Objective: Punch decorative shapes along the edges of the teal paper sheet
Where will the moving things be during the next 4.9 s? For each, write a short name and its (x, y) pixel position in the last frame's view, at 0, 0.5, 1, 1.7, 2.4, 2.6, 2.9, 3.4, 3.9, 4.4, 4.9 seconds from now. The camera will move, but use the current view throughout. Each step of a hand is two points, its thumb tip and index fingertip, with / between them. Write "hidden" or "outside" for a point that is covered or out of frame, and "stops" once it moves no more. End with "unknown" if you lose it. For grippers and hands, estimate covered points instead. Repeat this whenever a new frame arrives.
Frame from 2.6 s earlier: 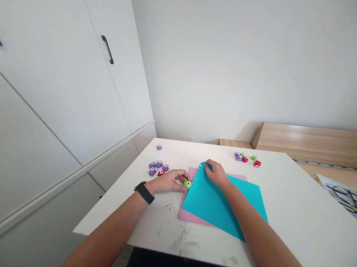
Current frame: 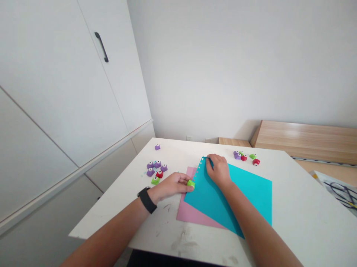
teal paper sheet: (225, 197) (226, 197) (225, 197) (225, 197) (223, 198) (223, 199) (222, 199) (218, 201) stops
green craft punch: (191, 184) (192, 183) (191, 183) (192, 183) (188, 179) (182, 169) (156, 154) (148, 163) (145, 165) stops
left hand: (194, 190)/(196, 185) (196, 190)/(197, 185) (195, 190)/(196, 185) (196, 189)/(196, 185) (192, 180)/(194, 178) (182, 166)/(185, 168) (155, 149)/(158, 153) (148, 157)/(148, 162) (146, 160)/(145, 161) (144, 159)/(142, 161) (190, 186)/(189, 179)
right hand: (208, 160)/(207, 159) (209, 160)/(206, 159) (209, 160)/(207, 159) (209, 160)/(206, 159) (208, 161)/(207, 160) (208, 162)/(206, 161) (206, 164)/(204, 163) (204, 167)/(202, 167) (204, 167)/(202, 167) (204, 167)/(202, 166) (198, 164)/(195, 164)

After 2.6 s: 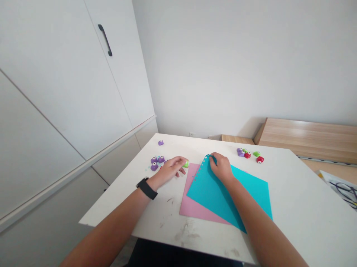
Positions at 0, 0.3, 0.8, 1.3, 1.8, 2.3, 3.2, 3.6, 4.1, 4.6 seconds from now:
teal paper sheet: (226, 194) (225, 195) (221, 197) (222, 197) (222, 195) (222, 198) (220, 193) (224, 192) (214, 171) (207, 177)
green craft punch: (186, 164) (160, 149) (153, 157) (149, 159) (148, 159) stops
red craft punch: (260, 159) (260, 159) (260, 159) (260, 159) (260, 159) (260, 159) (261, 160) (269, 165) (258, 153) (205, 157)
left hand: (186, 161)/(189, 163) (159, 143)/(162, 148) (153, 152)/(152, 156) (150, 154)/(149, 156) (148, 153)/(146, 155) (194, 181)/(193, 174) (192, 183)/(192, 164) (196, 185)/(198, 175) (195, 182)/(195, 164) (187, 173)/(189, 168)
right hand: (212, 158)/(210, 157) (210, 160)/(208, 159) (208, 163)/(206, 162) (207, 163)/(206, 163) (208, 163)/(205, 162) (202, 160)/(199, 160) (258, 162)/(261, 157) (266, 165)/(268, 163) (254, 156)/(260, 150) (204, 157)/(207, 153)

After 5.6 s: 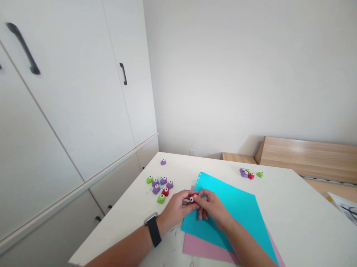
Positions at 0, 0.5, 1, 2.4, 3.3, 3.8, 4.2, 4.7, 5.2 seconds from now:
teal paper sheet: (228, 212) (226, 226) (230, 223) (238, 220) (234, 219) stops
red craft punch: (193, 198) (197, 205) (189, 201) (199, 201) (194, 199) (195, 204) (195, 206) stops
left hand: (199, 206)/(200, 196) (201, 214)/(204, 200) (192, 210)/(196, 199) (205, 199)/(205, 200) (197, 207)/(199, 200) (197, 210)/(199, 203) (198, 215)/(200, 206) (199, 215)/(198, 202) (201, 213)/(198, 207)
right hand: (195, 195)/(197, 200) (212, 189)/(210, 185) (218, 184)/(215, 182) (231, 182)/(228, 184) (226, 184)/(223, 184) (224, 185)/(220, 184) (223, 185)/(220, 185) (223, 184)/(221, 185) (225, 181)/(222, 182)

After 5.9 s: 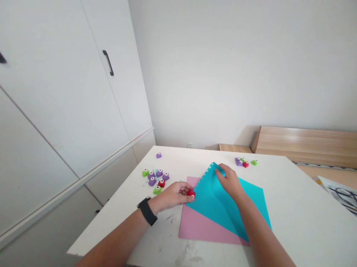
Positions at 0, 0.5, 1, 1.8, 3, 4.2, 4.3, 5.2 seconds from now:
red craft punch: (191, 194) (192, 192) (193, 193) (195, 194) (195, 195) (179, 175) (177, 174) (174, 180)
left hand: (195, 199)/(196, 193) (196, 199)/(196, 192) (197, 200)/(197, 193) (200, 201)/(199, 194) (200, 198)/(199, 194) (179, 170)/(182, 176) (177, 168)/(180, 177) (177, 179)/(177, 182)
right hand: (218, 169)/(215, 170) (218, 169)/(216, 168) (218, 169)/(216, 168) (219, 168)/(217, 168) (218, 168)/(217, 169) (222, 169)/(219, 168) (224, 169)/(221, 168) (226, 169)/(224, 171)

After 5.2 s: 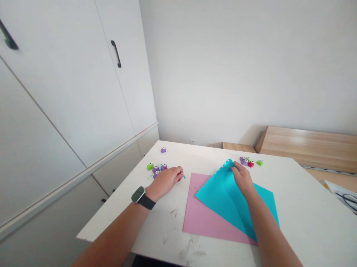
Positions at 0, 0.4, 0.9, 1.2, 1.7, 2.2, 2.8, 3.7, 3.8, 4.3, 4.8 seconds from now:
teal paper sheet: (237, 200) (241, 201) (243, 203) (243, 204) (241, 203) (234, 200) (237, 200) (229, 196) (230, 197) (230, 204) (228, 209)
red craft punch: (180, 175) (175, 181) (171, 179) stops
red craft punch: (250, 164) (250, 164) (250, 164) (250, 164) (250, 164) (250, 164) (251, 163) (211, 168) (210, 174) (208, 176) (205, 179)
left hand: (183, 175)/(182, 177) (178, 179)/(177, 181) (199, 212)/(209, 197) (193, 196)/(196, 183) (205, 178)/(204, 167) (208, 187)/(205, 187) (207, 191)/(208, 173) (202, 186)/(205, 178) (201, 188)/(205, 179) (206, 191)/(207, 177) (205, 188)/(204, 177)
right hand: (233, 168)/(230, 170) (236, 167)/(233, 168) (234, 170)/(232, 173) (232, 171)/(230, 173) (231, 169)/(228, 167) (235, 166)/(234, 162) (251, 164)/(251, 160) (210, 169)/(211, 170) (208, 174)/(209, 172) (205, 178)/(210, 175) (202, 181)/(206, 181)

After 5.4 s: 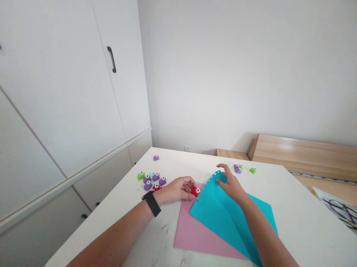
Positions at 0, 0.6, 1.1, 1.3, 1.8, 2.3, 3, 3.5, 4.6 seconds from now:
red craft punch: (195, 191) (197, 200) (197, 192) (193, 191) (196, 195) (196, 196) (197, 198) stops
left hand: (196, 201)/(196, 189) (199, 210)/(200, 199) (199, 199)/(200, 193) (196, 198)/(198, 191) (197, 201)/(200, 195) (197, 202)/(199, 196) (197, 206)/(200, 198) (197, 207)/(201, 199) (197, 203)/(199, 194)
right hand: (220, 180)/(218, 168) (217, 179)/(215, 178) (219, 178)/(217, 177) (223, 175)/(220, 175) stops

